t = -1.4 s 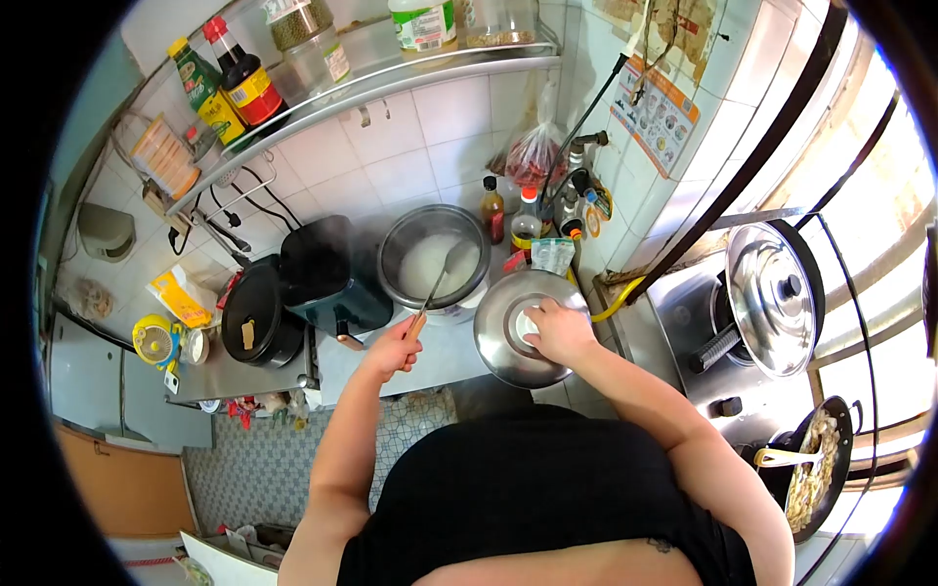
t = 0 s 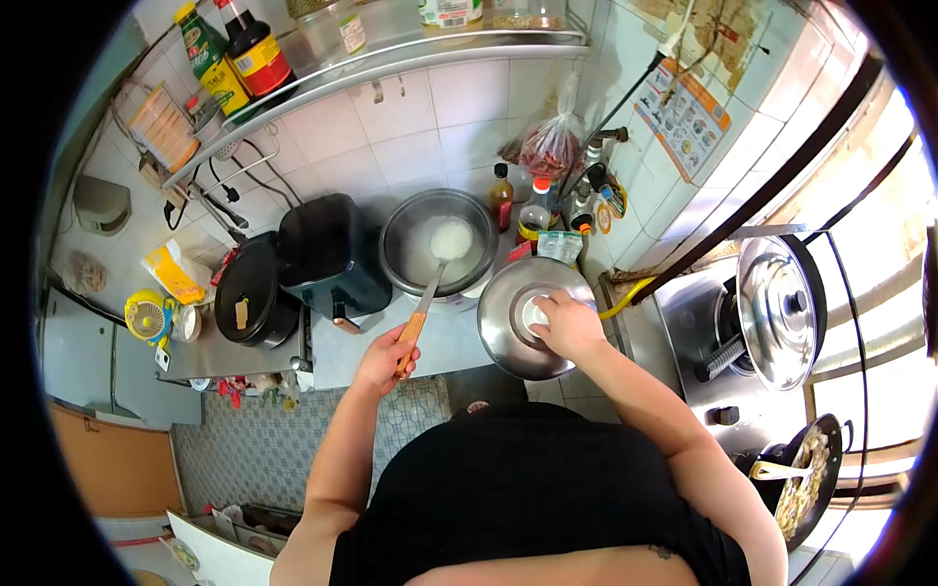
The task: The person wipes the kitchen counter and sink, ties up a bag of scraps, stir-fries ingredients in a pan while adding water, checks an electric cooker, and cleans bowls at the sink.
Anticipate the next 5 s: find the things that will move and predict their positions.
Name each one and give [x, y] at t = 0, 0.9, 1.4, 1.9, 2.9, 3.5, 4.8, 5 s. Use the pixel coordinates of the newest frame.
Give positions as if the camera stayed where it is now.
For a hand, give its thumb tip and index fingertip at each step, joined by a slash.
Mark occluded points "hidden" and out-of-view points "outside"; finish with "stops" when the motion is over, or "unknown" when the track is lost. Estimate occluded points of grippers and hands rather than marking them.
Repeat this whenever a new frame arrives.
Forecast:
metal ladle with wooden handle: [431, 290] [404, 278] [376, 259] [416, 259] [392, 305] stops
steel lid with white knob: [536, 318] [507, 283] [520, 279] [525, 287] [427, 238] stops
black power plug with cord: [169, 208] [169, 208] [169, 208] [169, 208] [169, 208] [169, 208] [184, 199] [185, 198]
left hand: [413, 338]/[420, 331] [386, 348]/[386, 316] [331, 309]/[343, 280] [374, 301]/[387, 274] [368, 353]/[358, 319] [229, 308]/[226, 296] [167, 207]/[170, 215] [166, 207]/[169, 214]
right hand: [535, 329]/[539, 303] [511, 292]/[514, 269] [522, 284]/[528, 261] [526, 293]/[535, 270] [421, 234]/[425, 215] [281, 266]/[274, 239] [162, 205]/[165, 187] [162, 206]/[165, 187]

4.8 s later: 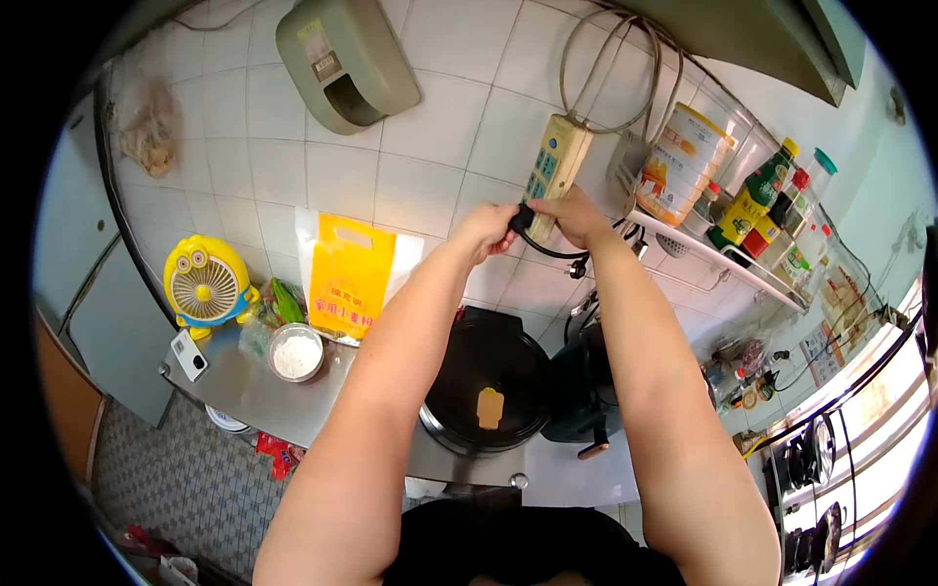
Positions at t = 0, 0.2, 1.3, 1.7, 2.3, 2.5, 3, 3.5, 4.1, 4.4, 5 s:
black power plug with cord: [522, 218] [521, 217] [513, 211] [503, 203] [496, 275] [505, 286] [525, 313] stops
left hand: [517, 207]/[517, 223] [516, 207]/[518, 221] [508, 205]/[512, 218] [502, 196]/[505, 210] [493, 243]/[474, 235] [543, 222]/[511, 180] [543, 225]/[504, 171] [530, 267]/[511, 218] [554, 409]/[563, 376] [564, 431]/[570, 400] [569, 435]/[577, 410]
right hand: [530, 202]/[530, 180] [528, 202]/[530, 181] [520, 198]/[526, 171] [518, 185]/[521, 171] [529, 188]/[537, 166] [523, 189]/[530, 167] [542, 200]/[590, 171] [611, 367]/[644, 318] [699, 389]/[707, 377] [694, 389]/[701, 377] [714, 405]/[712, 387]

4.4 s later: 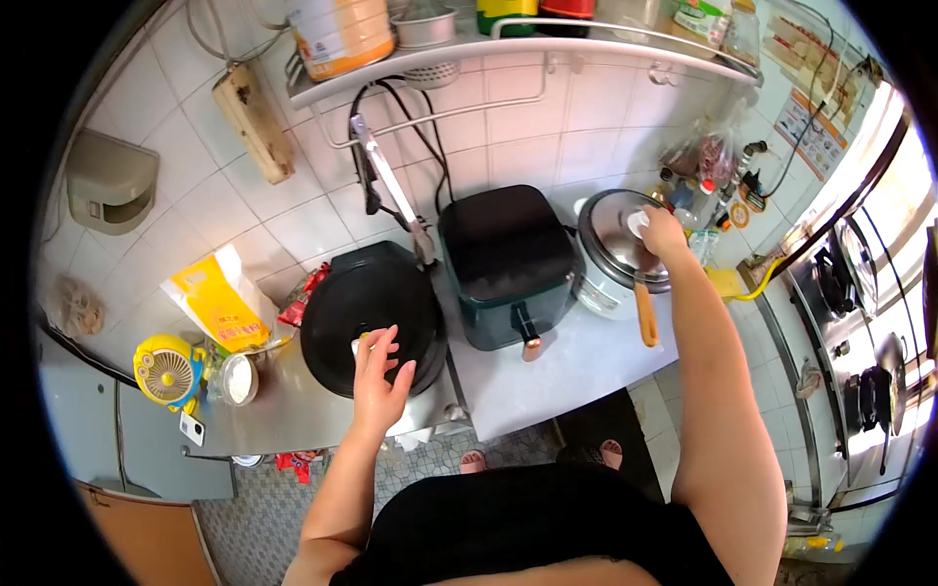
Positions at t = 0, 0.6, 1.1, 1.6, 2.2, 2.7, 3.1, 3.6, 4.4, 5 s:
steel lid with white knob: [633, 231] [614, 268] [344, 319] [351, 314] [357, 317] [357, 317] [357, 317] hidden hidden hidden
left hand: [411, 365]/[395, 329] [398, 374]/[388, 343] [282, 398]/[271, 377] [270, 427]/[261, 411] [321, 529]/[291, 521] outside outside outside outside outside
right hand: [639, 229]/[644, 209] [627, 258]/[616, 230] [340, 317]/[330, 293] [350, 317]/[338, 287] [288, 463]/[256, 443] outside outside [327, 575]/[319, 573] outside/[314, 585] outside

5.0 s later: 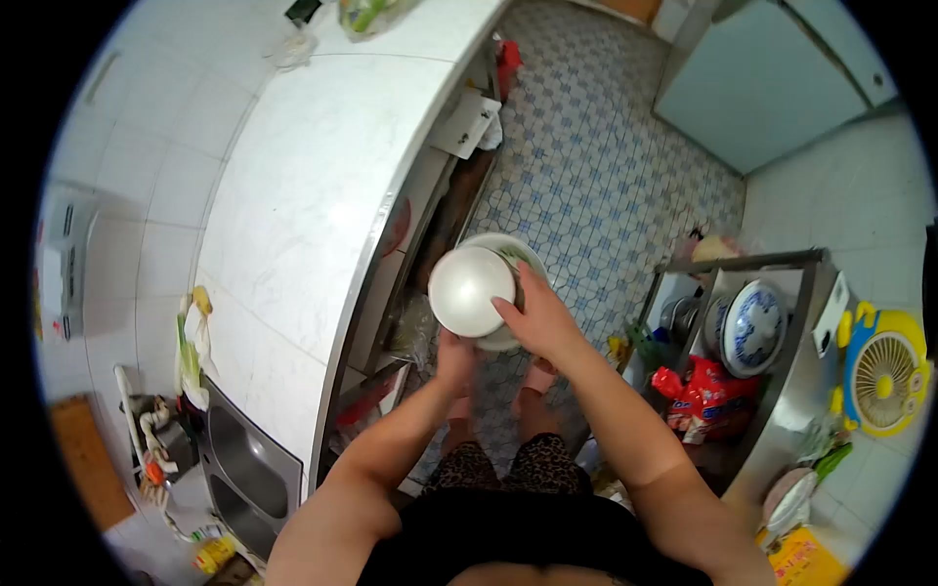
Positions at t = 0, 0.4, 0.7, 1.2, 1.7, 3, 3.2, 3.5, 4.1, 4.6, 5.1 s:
large bowl with green cartoon print: [500, 289] [385, 424] [236, 478] [183, 538] [175, 550] [207, 501] [209, 506] [215, 511] [188, 548] [212, 390] [243, 233]
small white bowl with blue flowers: [472, 290] [389, 415] [218, 484] [185, 492] [184, 495] [185, 353] [187, 344] stops
small white bowl with blue flowers: [478, 296] [403, 411] [228, 481] [196, 499] [198, 507] [199, 353] [201, 345] stops
left hand: [473, 323]/[469, 308] [379, 446]/[347, 403] [258, 505]/[234, 481] [211, 557]/[186, 550] [204, 572]/[180, 566] [231, 532]/[220, 518] [235, 536]/[222, 522] [241, 539]/[227, 528] [205, 561]/[188, 568] [185, 441]/[183, 427] [189, 373]/[181, 358]
right hand: [497, 304]/[522, 261] [436, 404]/[418, 347] [234, 477]/[219, 437] [203, 491]/[205, 504] [198, 501]/[204, 515] [206, 353]/[204, 333] [205, 345]/[211, 326] [200, 347]/[215, 346] [187, 514]/[164, 503] [237, 410]/[241, 398] [270, 258]/[275, 266]

